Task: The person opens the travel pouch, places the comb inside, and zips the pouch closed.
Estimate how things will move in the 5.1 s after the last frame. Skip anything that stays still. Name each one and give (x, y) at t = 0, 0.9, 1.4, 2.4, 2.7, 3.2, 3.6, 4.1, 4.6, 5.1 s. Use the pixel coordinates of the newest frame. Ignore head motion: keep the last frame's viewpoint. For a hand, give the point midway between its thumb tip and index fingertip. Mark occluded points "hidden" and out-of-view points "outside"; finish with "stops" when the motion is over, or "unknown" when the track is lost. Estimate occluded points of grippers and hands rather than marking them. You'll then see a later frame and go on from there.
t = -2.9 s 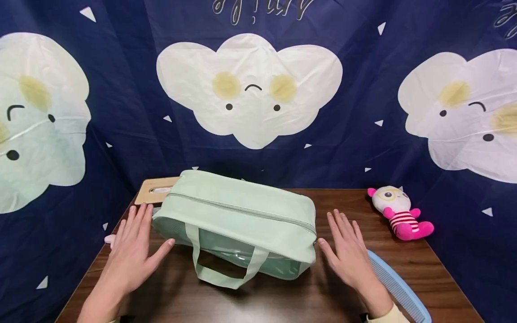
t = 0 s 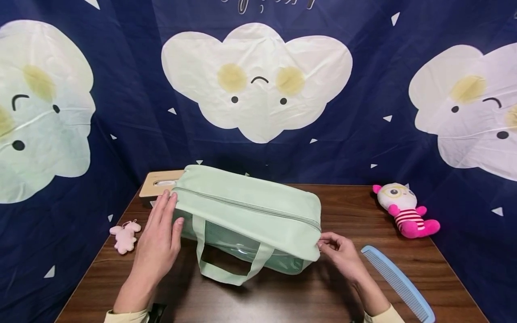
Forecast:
right hand: (311, 243) (317, 244) (320, 239) (319, 253) (322, 249) (323, 245) (323, 244) (322, 242) (315, 239) (309, 237)

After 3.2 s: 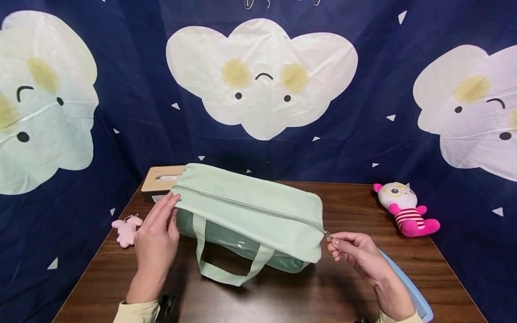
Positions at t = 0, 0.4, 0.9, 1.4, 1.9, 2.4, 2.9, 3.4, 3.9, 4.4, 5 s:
right hand: (325, 242) (325, 241) (324, 239) (318, 236) (311, 234) (314, 225) (307, 222) (304, 221) (300, 219) (299, 226) (299, 225)

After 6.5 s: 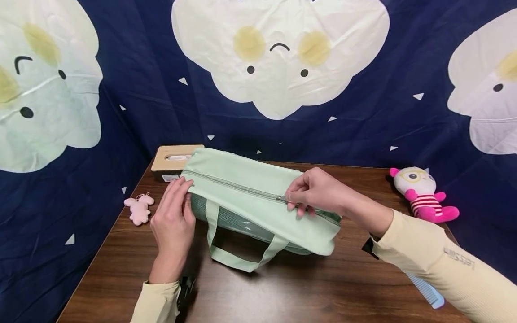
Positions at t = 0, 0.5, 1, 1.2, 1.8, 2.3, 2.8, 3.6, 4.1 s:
right hand: (280, 202) (272, 199) (261, 196) (256, 194) (242, 191) (235, 190) (226, 186) (213, 176) (198, 173)

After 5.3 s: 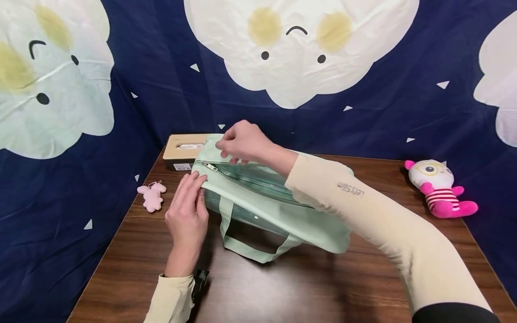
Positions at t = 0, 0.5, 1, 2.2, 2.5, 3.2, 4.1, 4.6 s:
light blue comb: (454, 282) (454, 282) (454, 282) (426, 261) (427, 261) (432, 253) (426, 228) (398, 218)
right hand: (208, 149) (285, 132) (395, 191) (421, 266) (420, 268) (422, 259) (413, 234) (386, 223)

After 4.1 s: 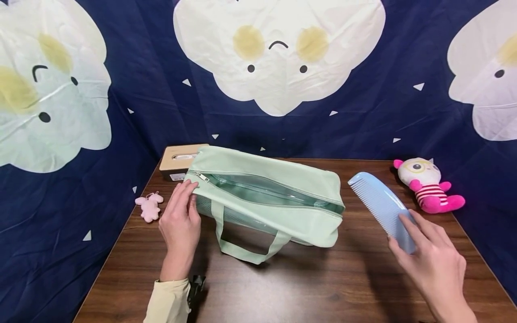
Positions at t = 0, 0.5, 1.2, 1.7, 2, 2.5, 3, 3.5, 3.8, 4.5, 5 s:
light blue comb: (388, 211) (361, 202) (313, 190) (287, 183) (272, 181) (264, 179) (258, 179) (251, 180) (244, 193) stops
right hand: (394, 226) (366, 215) (327, 204) (305, 195) (293, 191) (283, 185) (278, 183) (274, 190) (262, 191) (222, 182) (205, 180)

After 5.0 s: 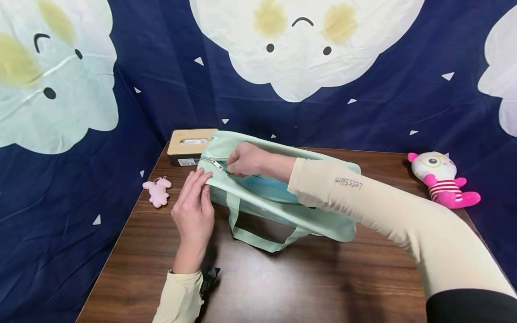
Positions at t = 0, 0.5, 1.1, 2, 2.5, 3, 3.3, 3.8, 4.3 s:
right hand: (219, 169) (208, 165) (219, 166) (241, 169) (255, 171) (269, 176) (282, 180) (297, 186) (309, 188)

